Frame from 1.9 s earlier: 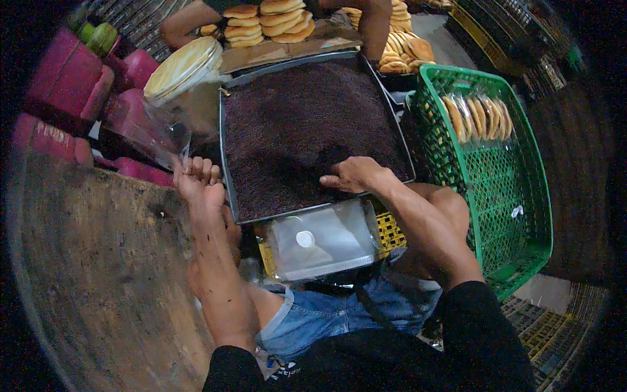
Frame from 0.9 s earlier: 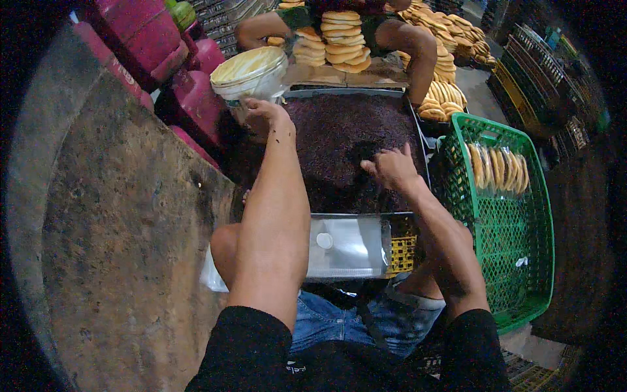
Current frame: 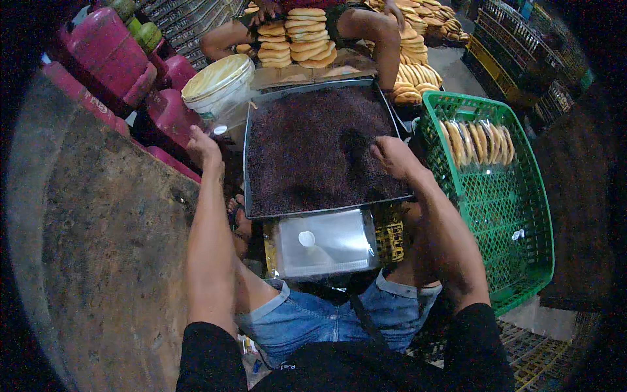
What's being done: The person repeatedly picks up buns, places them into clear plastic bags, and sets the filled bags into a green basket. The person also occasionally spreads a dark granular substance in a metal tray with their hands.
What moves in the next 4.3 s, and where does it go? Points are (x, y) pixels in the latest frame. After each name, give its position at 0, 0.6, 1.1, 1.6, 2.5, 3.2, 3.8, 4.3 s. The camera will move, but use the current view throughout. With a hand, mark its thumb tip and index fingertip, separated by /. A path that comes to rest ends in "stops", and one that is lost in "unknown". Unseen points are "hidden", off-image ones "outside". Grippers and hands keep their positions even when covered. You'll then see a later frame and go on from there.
clear plastic bag with white sticker: (227, 110) (197, 113) (189, 112) (297, 174) (297, 166) (317, 171) (308, 163) (303, 159)
left hand: (191, 126)/(206, 134) (176, 139)/(192, 147) (168, 143)/(184, 156) (251, 136)/(251, 161) (252, 134)/(258, 155) (271, 132)/(279, 154) (260, 126)/(270, 147) (244, 127)/(254, 151)
right hand: (369, 151)/(375, 147) (295, 159)/(295, 154) (268, 161)/(269, 156) (333, 77)/(336, 78) (541, 206)/(407, 214) (353, 158)/(355, 155) (343, 166)/(349, 163) (344, 177)/(347, 161)

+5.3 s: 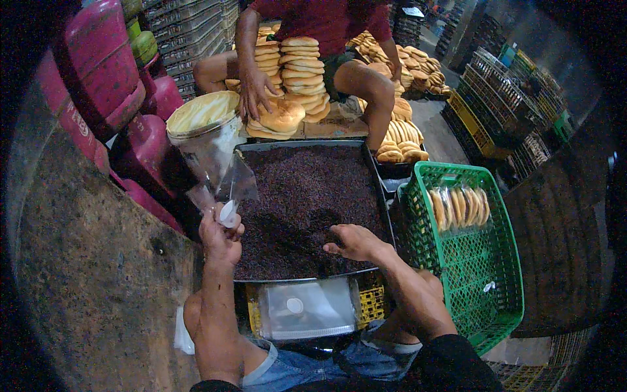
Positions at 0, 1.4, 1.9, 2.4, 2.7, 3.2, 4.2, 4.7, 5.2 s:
clear plastic bag with white sticker: (223, 181) (195, 165) (174, 176) (209, 166) (192, 165) (170, 174) (182, 173) (205, 172) (197, 173)
left hand: (208, 201)/(217, 217) (202, 198)/(206, 213) (175, 214)/(193, 225) (193, 201)/(211, 209) (188, 205)/(201, 214) (184, 210)/(190, 218) (182, 207)/(194, 219) (171, 204)/(189, 220) (164, 205)/(184, 222)
right hand: (325, 247)/(335, 235) (351, 215)/(362, 190) (330, 241)/(329, 221) (288, 237)/(304, 201) (378, 200)/(385, 187) (255, 316)/(236, 273) (329, 230)/(337, 228) (348, 219)/(345, 202) (340, 205)/(338, 203)

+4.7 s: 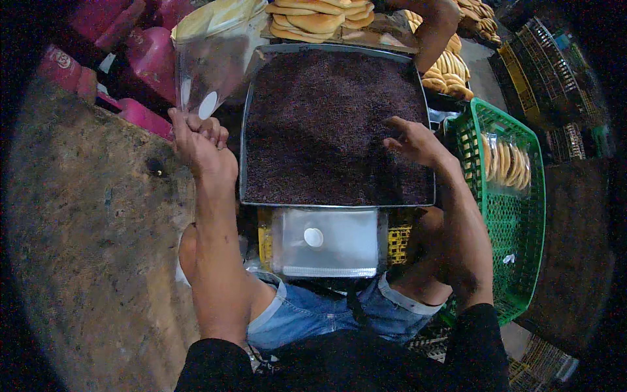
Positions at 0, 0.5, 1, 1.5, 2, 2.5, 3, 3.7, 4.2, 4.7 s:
clear plastic bag with white sticker: (214, 69) (201, 69) (221, 68) (306, 112) (304, 174) (331, 118) (311, 91) (314, 129) (330, 237) (331, 233)
left hand: (167, 112)/(190, 129) (156, 114)/(182, 131) (164, 107)/(187, 125) (222, 84)/(234, 114) (284, 123)/(263, 143) (277, 69)/(279, 86) (222, 57)/(242, 79) (244, 123)/(259, 132) (289, 239)/(246, 225) (312, 287)/(314, 238)
right hand: (388, 140)/(387, 119) (379, 122)/(377, 120) (375, 134)/(378, 127) (382, 127)/(389, 122) (371, 129)/(379, 121) (427, 125)/(423, 118) (282, 280)/(280, 277) (421, 103)/(421, 93) (414, 96)/(423, 78) (466, 117)/(469, 107)

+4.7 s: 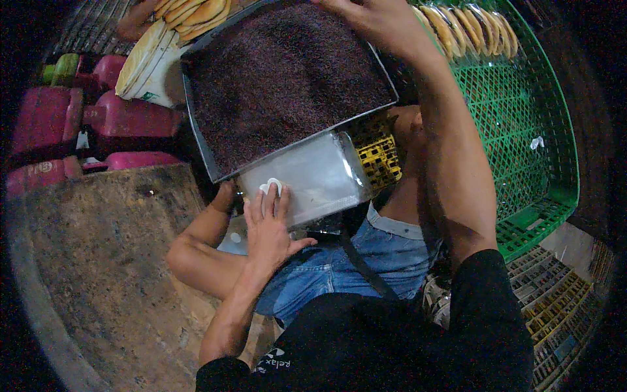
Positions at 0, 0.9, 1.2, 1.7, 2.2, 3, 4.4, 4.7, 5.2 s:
clear plastic bag with white sticker: (304, 178) (300, 176) (299, 174) (217, 101) (190, 125) (330, 159) (196, 93) (235, 82) (180, 89)
clear plastic bag with white sticker: (308, 180) (304, 182) (304, 180) (220, 106) (194, 135) (339, 157) (300, 186) stops
left hand: (309, 238)/(285, 190) (252, 178)/(262, 188) (258, 182)/(259, 175) (166, 132)/(195, 116) (151, 172)/(153, 162) (306, 156)/(293, 160) (135, 150)/(159, 115) (174, 89)/(187, 93) (126, 128)/(144, 117)
right hand: outside (302, 10)/outside (286, 43)/(295, 21) (245, 139)/(215, 126) (272, 52)/(257, 76) (383, 15)/(386, 9) (239, 116)/(252, 112) (291, 99)/(295, 90) (338, 52)/(347, 43)

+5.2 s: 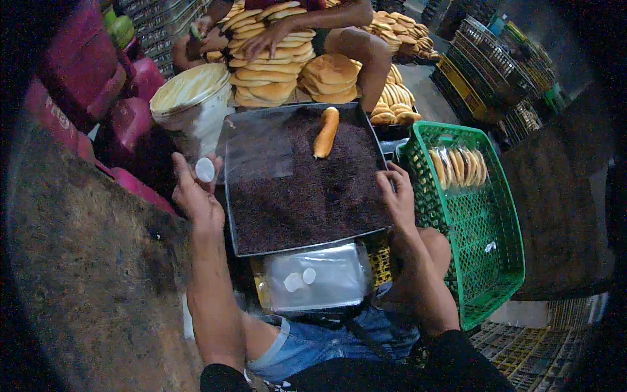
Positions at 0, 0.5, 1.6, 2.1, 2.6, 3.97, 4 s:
clear plastic bag with white sticker: (245, 152) (230, 163) (277, 180) (396, 147) (437, 169) stops
clear plastic bag with white sticker: (317, 275) (317, 275) (317, 275) (317, 275) (334, 274) (296, 181) (294, 182)
folded golden bun: (326, 132) (340, 130) (286, 180) (401, 149) (437, 169) stops
left hand: (177, 155)/(194, 155) (155, 169)/(187, 157) (252, 189)/(253, 167) (324, 243)/(314, 244) (318, 254)/(302, 267) (236, 162)/(244, 169) (234, 165)/(242, 171)
right hand: (378, 177)/(384, 171) (346, 138)/(359, 139) (325, 183)/(331, 158) (400, 182)/(416, 150) (425, 179)/(430, 170) (357, 176)/(337, 174) (360, 180)/(340, 177)

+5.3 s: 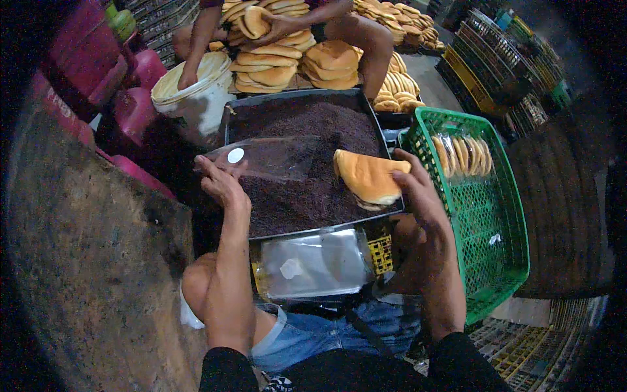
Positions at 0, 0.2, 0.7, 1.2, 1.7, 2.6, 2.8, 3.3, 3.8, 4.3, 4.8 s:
clear plastic bag with white sticker: (269, 159) (298, 165) (290, 155) (313, 181) (462, 193) (457, 202) stops
clear plastic bag with white sticker: (312, 265) (312, 265) (312, 265) (312, 265) (326, 263) (329, 181) (278, 150) (217, 143) (267, 150) (304, 164) (277, 156)
folded golden bun: (370, 177) (371, 183) (310, 161) (318, 177) (463, 193) (457, 202) stops
folded golden bun: hidden hidden hidden hidden (321, 118) (321, 118) (321, 118) (336, 120) (369, 172) (329, 170) (284, 148)
left hand: (194, 155)/(217, 157) (217, 154)/(234, 141) (283, 162)/(266, 147) (283, 170)/(297, 167) (327, 264)/(304, 257) (283, 155)/(291, 162) (210, 141)/(220, 146) (163, 160)/(186, 146) (204, 154)/(217, 153) (288, 163)/(265, 147) (224, 177)/(269, 162)
right hand: (395, 174)/(393, 153) (406, 171)/(396, 146) (342, 159)/(363, 141) (315, 230)/(326, 168) (460, 204)/(470, 195) (367, 197)/(364, 198) (349, 159)/(350, 159) (339, 132)/(350, 130) (391, 173)/(388, 153) (358, 166)/(374, 152) (312, 185)/(311, 179)

